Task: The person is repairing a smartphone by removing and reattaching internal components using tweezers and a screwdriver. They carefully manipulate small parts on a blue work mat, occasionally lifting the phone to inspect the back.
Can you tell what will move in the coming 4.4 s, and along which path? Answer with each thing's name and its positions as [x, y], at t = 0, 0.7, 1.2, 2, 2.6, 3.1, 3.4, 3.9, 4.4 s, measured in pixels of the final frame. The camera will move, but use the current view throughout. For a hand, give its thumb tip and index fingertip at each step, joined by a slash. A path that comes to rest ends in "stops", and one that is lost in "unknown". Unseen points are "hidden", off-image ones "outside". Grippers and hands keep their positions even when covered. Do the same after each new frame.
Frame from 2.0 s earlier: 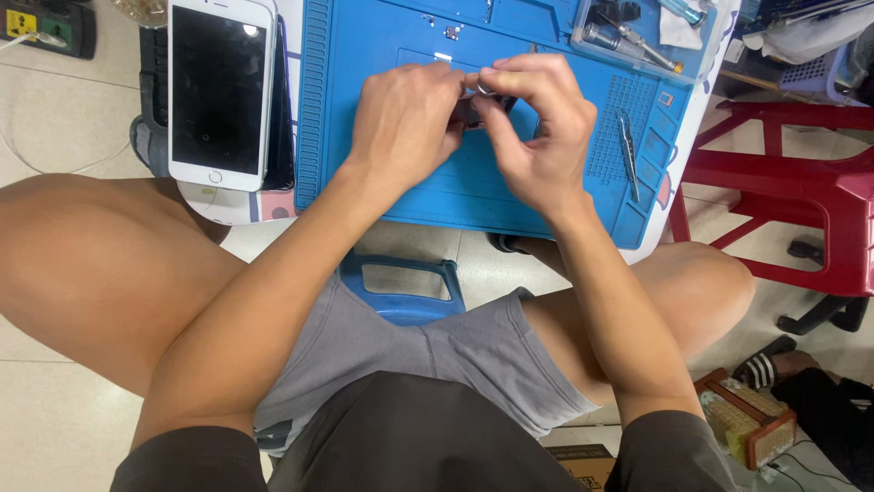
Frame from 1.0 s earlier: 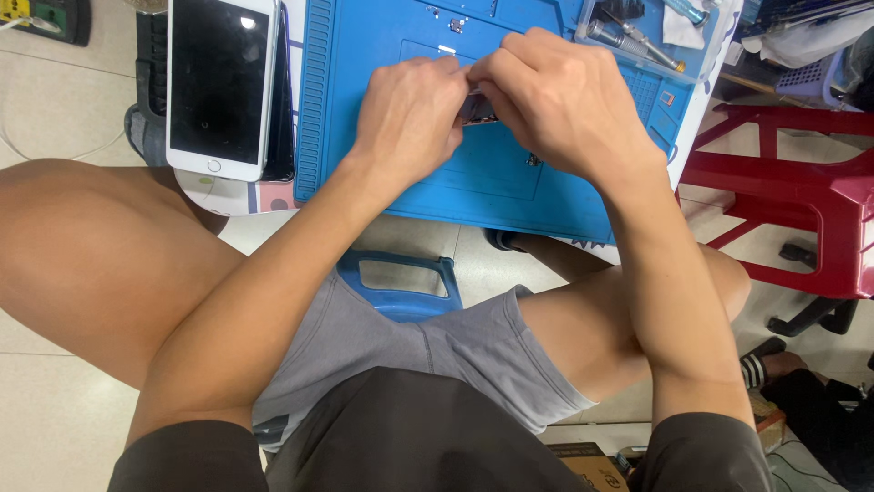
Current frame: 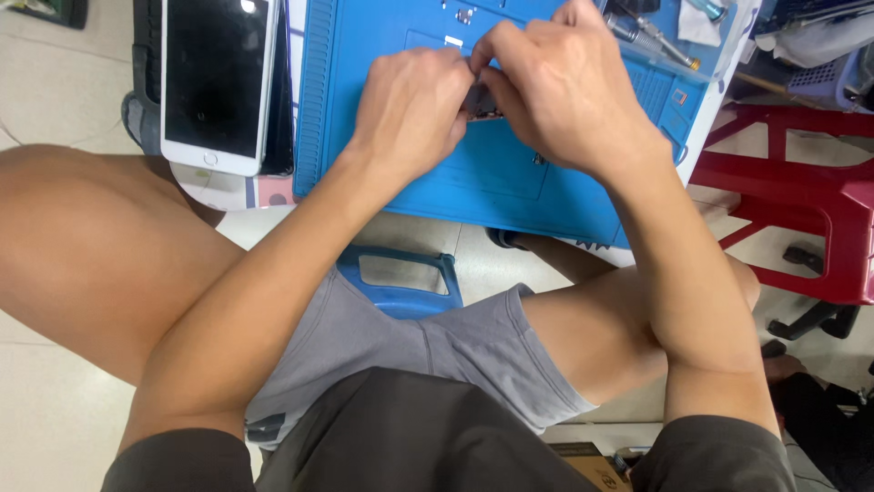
silver precision screwdriver: hidden hidden hidden hidden [502, 101] [507, 98] [507, 95] [511, 81] hidden
left hand: [458, 100]/[454, 92] [460, 108]/[453, 92] [450, 114]/[454, 110] [447, 118]/[463, 118] [456, 116]/[467, 114] [451, 134]/[469, 114] [449, 148]/[464, 122] stops
right hand: [496, 56]/[490, 61] [483, 70]/[496, 61] [493, 73]/[502, 45] [495, 82]/[503, 67] [501, 98]/[491, 88] [484, 95]/[506, 75] [510, 93]/[498, 83] [507, 80]/[507, 82] [499, 65]/[487, 79]

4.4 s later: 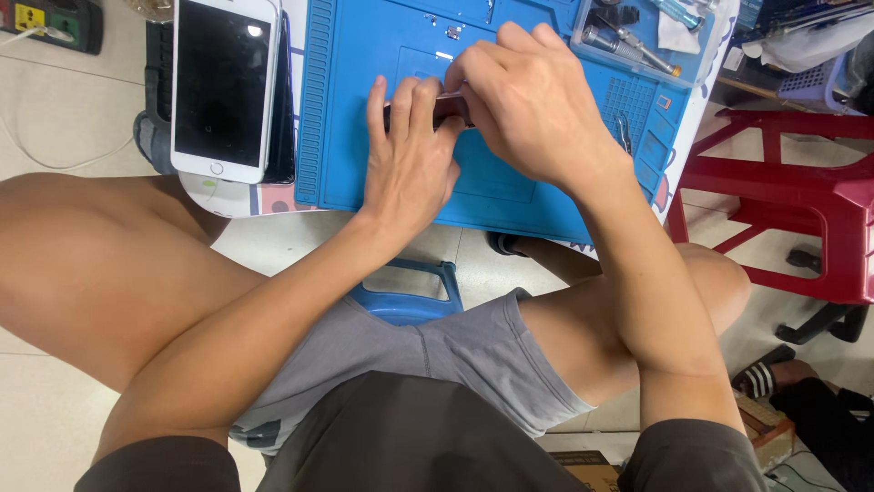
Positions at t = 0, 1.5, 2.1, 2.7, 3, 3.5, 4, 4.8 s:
rose-gold phone housing: [445, 108] [449, 110] [448, 110] [446, 111] [447, 111] [449, 112] [459, 122] [457, 121]
silver precision screwdriver: hidden hidden hidden [493, 101] [491, 102] [519, 99] [673, 51] [652, 24]
left hand: [440, 159]/[451, 128] [438, 156]/[449, 129] [438, 159]/[446, 130] [439, 153]/[449, 128] [439, 152]/[448, 128] [440, 151]/[448, 133] [440, 120]/[443, 145] [437, 130]/[447, 134]
right hand: [479, 74]/[468, 87] [485, 70]/[484, 73] [495, 99]/[484, 73] [493, 96]/[485, 81] [497, 98]/[483, 82] [515, 107]/[506, 81] [684, 54]/[697, 44] [669, 95]/[664, 101]

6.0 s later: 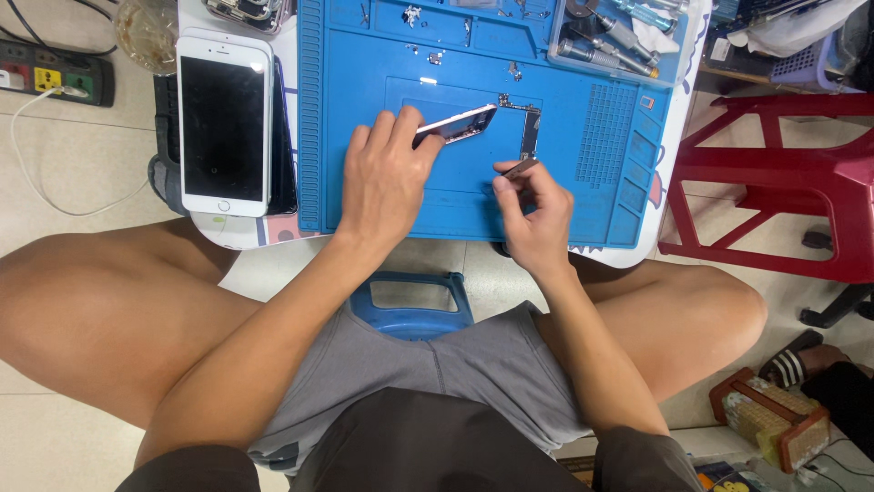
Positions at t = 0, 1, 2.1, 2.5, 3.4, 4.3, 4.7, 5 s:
curved metal tweezers: [513, 171] [497, 152] [496, 154] [498, 155] [496, 158] [498, 161] [510, 172] [499, 176]
left hand: [431, 139]/[433, 147] [436, 150]/[434, 159] [438, 149]/[432, 159] [437, 149]/[433, 159] [435, 149]/[432, 156] [429, 145]/[433, 147] [439, 170]/[441, 165] [432, 151]/[437, 155]
right hand: [501, 175]/[497, 165] [479, 141]/[479, 144] [477, 145]/[477, 147] [480, 146]/[478, 147] [478, 149]/[476, 151] [477, 150]/[477, 151] [486, 164]/[483, 164] [483, 167]/[484, 166]

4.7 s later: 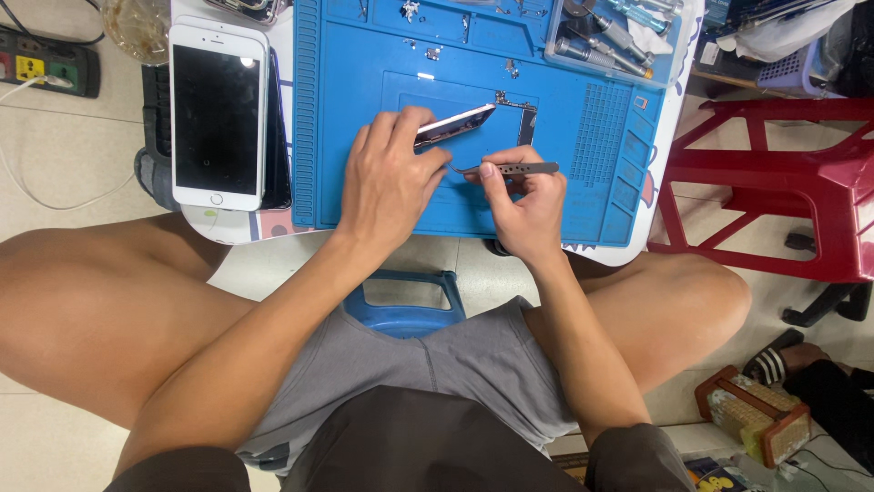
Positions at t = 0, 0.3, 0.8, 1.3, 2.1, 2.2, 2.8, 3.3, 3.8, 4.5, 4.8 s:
rose-gold phone housing: [437, 131] [438, 130] [437, 133] [438, 132] [439, 134] [440, 134] [441, 134] [440, 137] [440, 135] [497, 144] [493, 208]
curved metal tweezers: [509, 168] [498, 172] [529, 154] [546, 141] [484, 157] [485, 157] [482, 156] [484, 156] [485, 153] [547, 150] [533, 184]
left hand: [437, 166]/[440, 161] [431, 147]/[436, 151] [427, 142]/[430, 150] [425, 140]/[430, 146] [424, 139]/[424, 160] [424, 141]/[425, 160] [425, 140]/[424, 163] [427, 138]/[425, 158] [428, 138]/[433, 150] [483, 185]/[509, 153] [517, 222]/[488, 131]
right hand: [485, 161]/[482, 161] [482, 164]/[482, 163] [509, 150]/[507, 146] [558, 135]/[560, 151] [472, 141]/[468, 146] [471, 142]/[467, 147] [471, 143]/[469, 147] [474, 143]/[471, 150] [474, 146]/[477, 144] [512, 143]/[504, 154] [495, 175]/[494, 190]

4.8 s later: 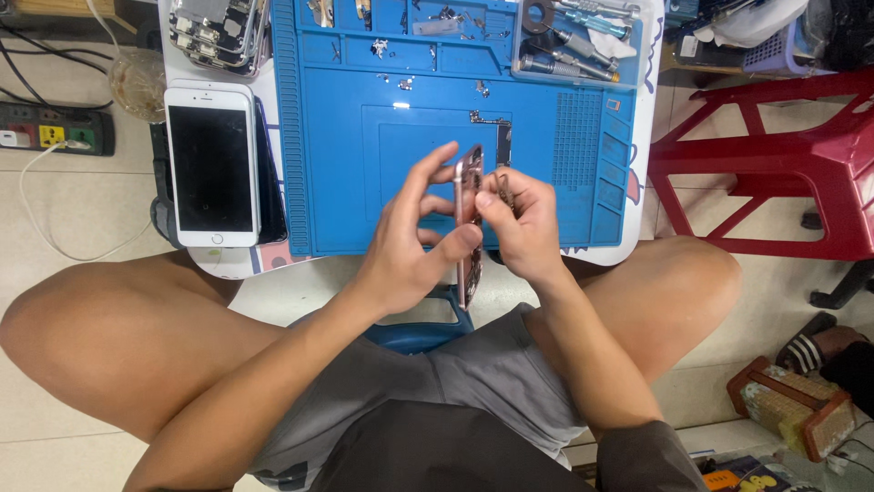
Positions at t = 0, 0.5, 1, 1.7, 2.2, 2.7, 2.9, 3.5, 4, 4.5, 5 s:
rose-gold phone housing: [468, 223] [462, 231] [461, 231] [457, 228] [461, 232] [451, 221] [449, 221] [381, 155] [396, 148] [399, 164] [408, 166]
curved metal tweezers: [507, 195] [494, 220] [491, 213] [494, 210] [494, 209] [495, 205] [498, 206] [528, 142] [503, 182] [485, 186] [480, 186]
left hand: [482, 235]/[455, 152] [489, 274]/[474, 179] [488, 263]/[469, 179] [480, 250]/[463, 172] [492, 258]/[468, 177] [464, 228]/[455, 168] [462, 225]/[459, 177] [380, 128]/[402, 128] [410, 156]/[395, 139] [388, 168]/[405, 166] [395, 174]/[407, 169]
right hand: [469, 191]/[471, 205] [472, 212]/[463, 200] [472, 205]/[462, 204] [461, 205]/[450, 211] [460, 204]/[455, 220] [460, 196]/[456, 213] [464, 195]/[459, 212] [531, 155]/[517, 144] [477, 185]/[477, 185] [466, 176]/[465, 178] [460, 176]/[461, 179]

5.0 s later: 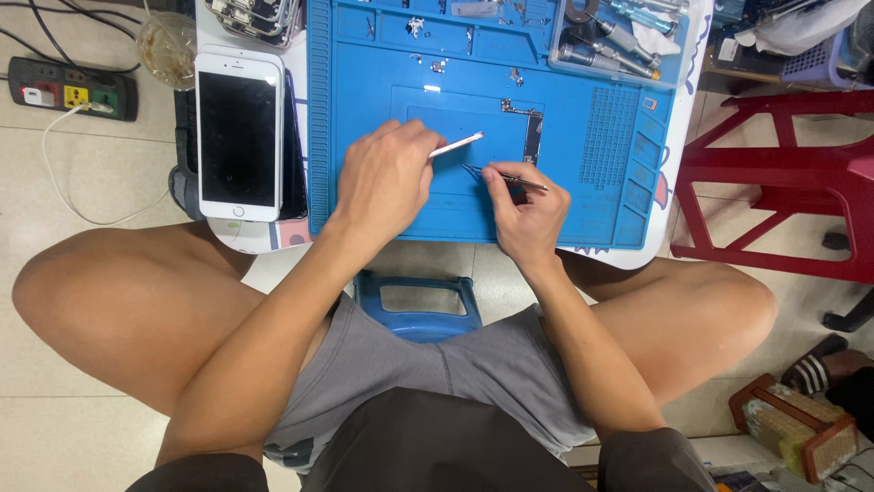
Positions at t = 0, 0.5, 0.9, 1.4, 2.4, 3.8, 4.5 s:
curved metal tweezers: [508, 178] [509, 178] [559, 168] [527, 162] [525, 191] [508, 202] [511, 180]
left hand: [423, 159]/[434, 155] [443, 165]/[452, 134] [454, 149]/[467, 135] [457, 158]/[469, 152] [456, 155]/[467, 148] [454, 162]/[464, 148] [426, 152]/[438, 145]
right hand: [488, 165]/[489, 169] [488, 165]/[488, 170] [539, 155]/[531, 161] [504, 151]/[497, 158] [493, 171]/[491, 169] [485, 184]/[479, 181] [489, 168]/[489, 165]

